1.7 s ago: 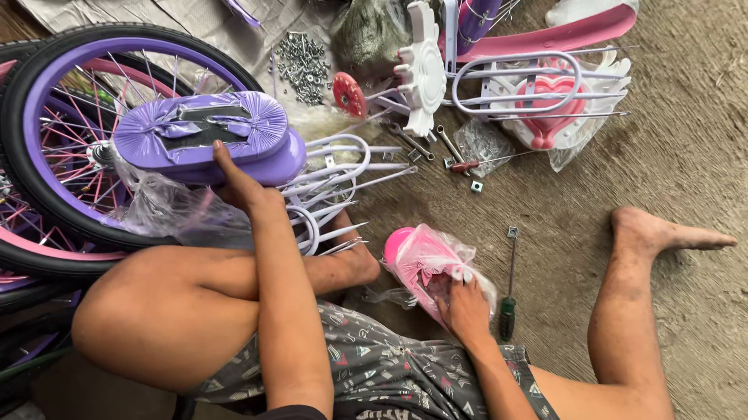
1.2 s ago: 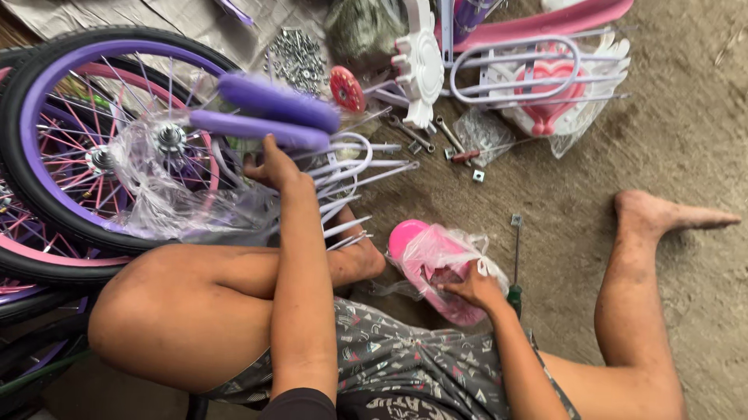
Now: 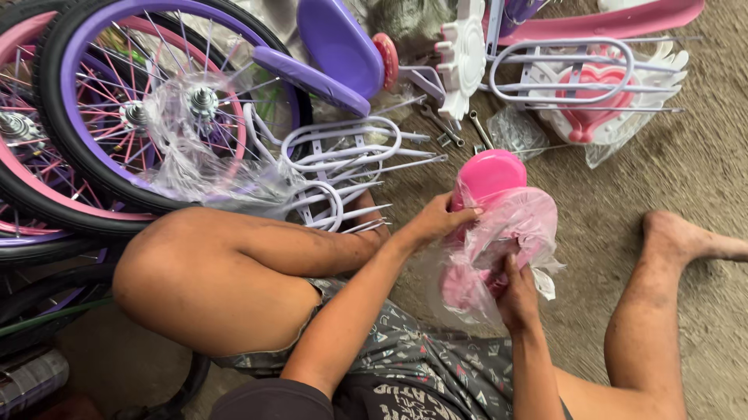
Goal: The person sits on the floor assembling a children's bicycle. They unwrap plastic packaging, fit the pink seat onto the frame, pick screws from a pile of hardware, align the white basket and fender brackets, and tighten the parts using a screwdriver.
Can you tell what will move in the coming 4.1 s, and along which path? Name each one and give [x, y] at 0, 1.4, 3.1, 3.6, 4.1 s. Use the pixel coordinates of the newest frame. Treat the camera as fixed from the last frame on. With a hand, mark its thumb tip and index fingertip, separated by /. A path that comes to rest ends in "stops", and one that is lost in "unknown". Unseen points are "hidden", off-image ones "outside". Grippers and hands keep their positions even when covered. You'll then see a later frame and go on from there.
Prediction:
purple seat pad: [311, 79] [311, 79] [309, 87] [241, 19] hidden
light pink seat pad: [497, 251] [564, 92] outside [391, 135] [374, 209]
hot pink seat pad: [491, 181] [217, 61] outside stops
clear plastic bag: [497, 251] [206, 137] [303, 128] stops
left hand: [481, 213]/[479, 203] [136, 61]/[132, 39] [311, 104]/[322, 80] [223, 36]/[208, 18] unknown
right hand: [510, 254]/[502, 252] [578, 138]/[562, 98] outside [420, 101]/[403, 102] [383, 174]/[384, 164]

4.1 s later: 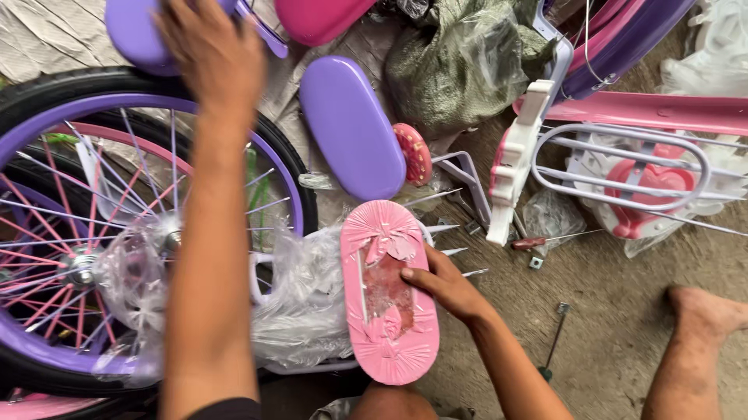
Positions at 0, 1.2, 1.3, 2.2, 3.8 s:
light pink seat pad: [389, 292] [634, 295] [680, 294] [686, 255] [413, 81]
white rear rack with backrest: [608, 169] [693, 161] [715, 156] [709, 149] [681, 178]
right hand: [406, 274]/[400, 243] [680, 324]/[658, 264] [722, 329]/[705, 268] outside [737, 204]/outside

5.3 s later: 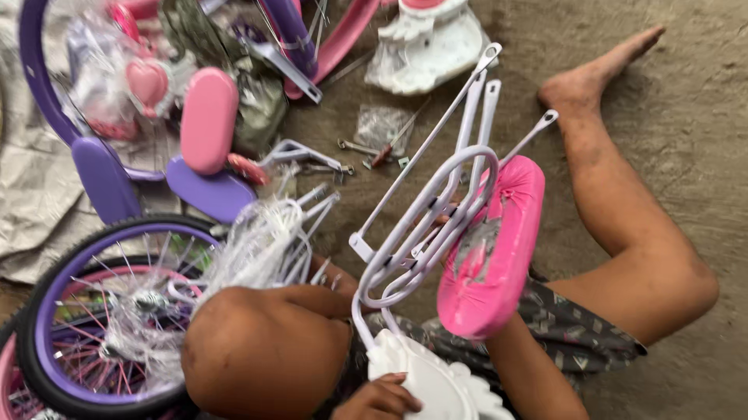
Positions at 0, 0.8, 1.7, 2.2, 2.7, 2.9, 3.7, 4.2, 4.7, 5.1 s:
hot pink seat pad: [493, 247] [535, 280] [504, 283] [521, 301] [561, 306] [551, 282] [476, 278] [457, 274] [458, 279] [458, 272]
white rear rack with backrest: [423, 233] [424, 276] [413, 292] [480, 309] [530, 309] [499, 293] [450, 271] [427, 258] [436, 253] [453, 244]
left hand: [411, 419]/outside [409, 294]/[389, 273] [427, 346]/[402, 325] [521, 414]/[498, 341] outside/[571, 352] [510, 412]/[518, 332] [461, 330]/[396, 262] [440, 298]/[402, 252] [441, 269]/[406, 241] [434, 255]/[423, 241]
right hand: [470, 225]/[448, 222] [491, 242]/[460, 243] [479, 237]/[439, 241] [480, 246]/[437, 254] [522, 264]/[468, 270] [527, 264]/[473, 270] [512, 252]/[473, 249] [485, 240]/[461, 236] [478, 254]/[481, 250] [471, 260]/[504, 222]

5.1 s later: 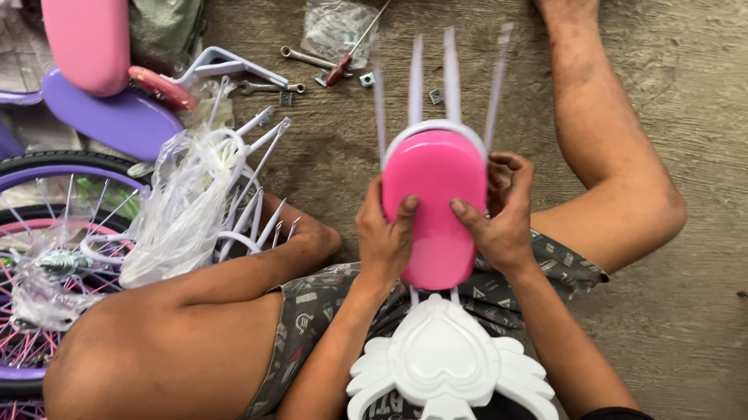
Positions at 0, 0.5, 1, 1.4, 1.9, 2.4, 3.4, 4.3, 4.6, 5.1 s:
hot pink seat pad: [435, 210] [412, 214] [422, 188] [367, 223] [328, 234] [328, 227] [365, 190] [373, 167] [381, 184] [351, 192]
white rear rack with backrest: [432, 181] [419, 183] [470, 165] [379, 237] [303, 256] [290, 247] [314, 217] [352, 181] [336, 184] [469, 135]
left hand: [413, 196]/[397, 177] [390, 211]/[377, 189] [370, 167]/[390, 141] [315, 153]/[373, 127] [269, 163]/[322, 138] [275, 154]/[324, 140] [316, 111]/[362, 114] [320, 114]/[359, 119] [327, 123]/[366, 136] [286, 122]/[318, 152]
right hand: [455, 200]/[490, 153] [437, 238]/[450, 185] [447, 238]/[488, 184] [400, 304]/[395, 274] [360, 333]/[333, 303] [326, 303]/[297, 280] [396, 268]/[407, 248] [427, 205]/[424, 187] [427, 203]/[424, 190] [551, 127]/[539, 128]

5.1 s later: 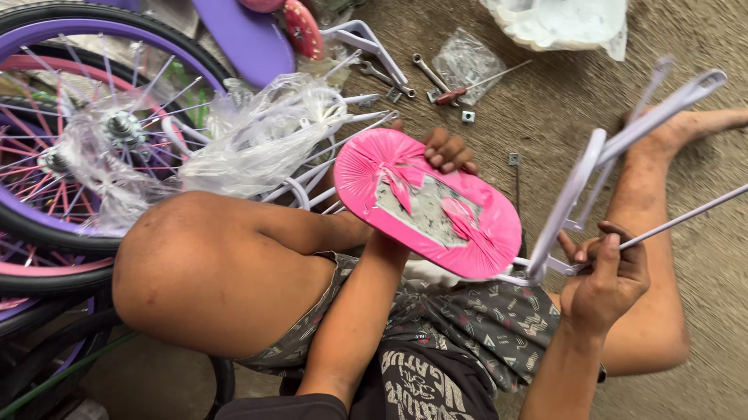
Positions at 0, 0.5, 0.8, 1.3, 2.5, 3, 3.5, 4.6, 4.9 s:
hot pink seat pad: [427, 204] [436, 220] [440, 224] [438, 221] [424, 213] [424, 210] [439, 226] [494, 187] [494, 189]
white rear rack with backrest: [569, 208] [585, 197] [572, 208] [570, 186] stops
left hand: [405, 120]/[423, 158] [423, 124]/[439, 170] [427, 123]/[447, 172] [425, 122]/[448, 173] [409, 128]/[441, 176] [409, 128]/[438, 173] [441, 143]/[461, 175] [495, 188]/[471, 111] [482, 174]/[477, 149]
right hand: [614, 235]/[605, 231] [650, 211]/[647, 197] [626, 214]/[628, 203] [552, 240]/[567, 225] [414, 273]/[440, 252] [411, 271]/[436, 251] [469, 227]/[498, 181] [527, 221]/[531, 191] [518, 223]/[532, 192]

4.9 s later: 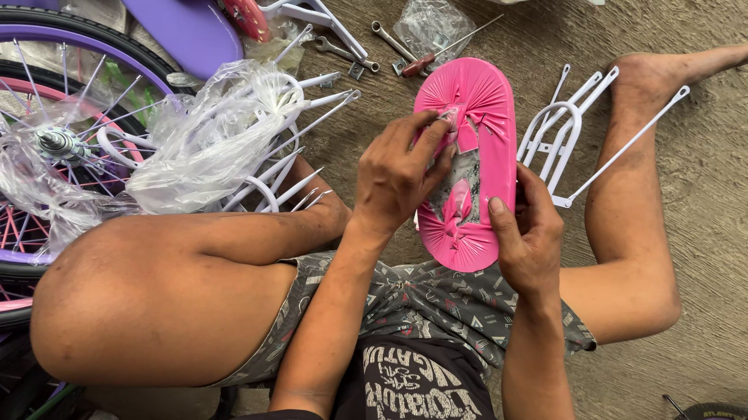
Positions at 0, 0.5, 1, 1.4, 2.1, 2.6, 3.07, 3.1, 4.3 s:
hot pink seat pad: [465, 165] [477, 180] [491, 197] [498, 215] [464, 184] [460, 178] [457, 174] stops
left hand: [450, 150]/[442, 123] [464, 167]/[447, 153] [457, 174]/[445, 178] [450, 179]/[444, 201] [465, 173]/[414, 102] [469, 173]/[411, 87] [454, 160]/[412, 97] [454, 160]/[413, 97] [455, 169]/[409, 84]
right hand: [493, 199]/[507, 163] [510, 201]/[517, 172] [536, 195]/[532, 174] [531, 190]/[524, 181] [506, 202]/[505, 174] [504, 203]/[501, 174] [506, 198]/[500, 174] [506, 197]/[501, 174] [500, 199]/[499, 174]

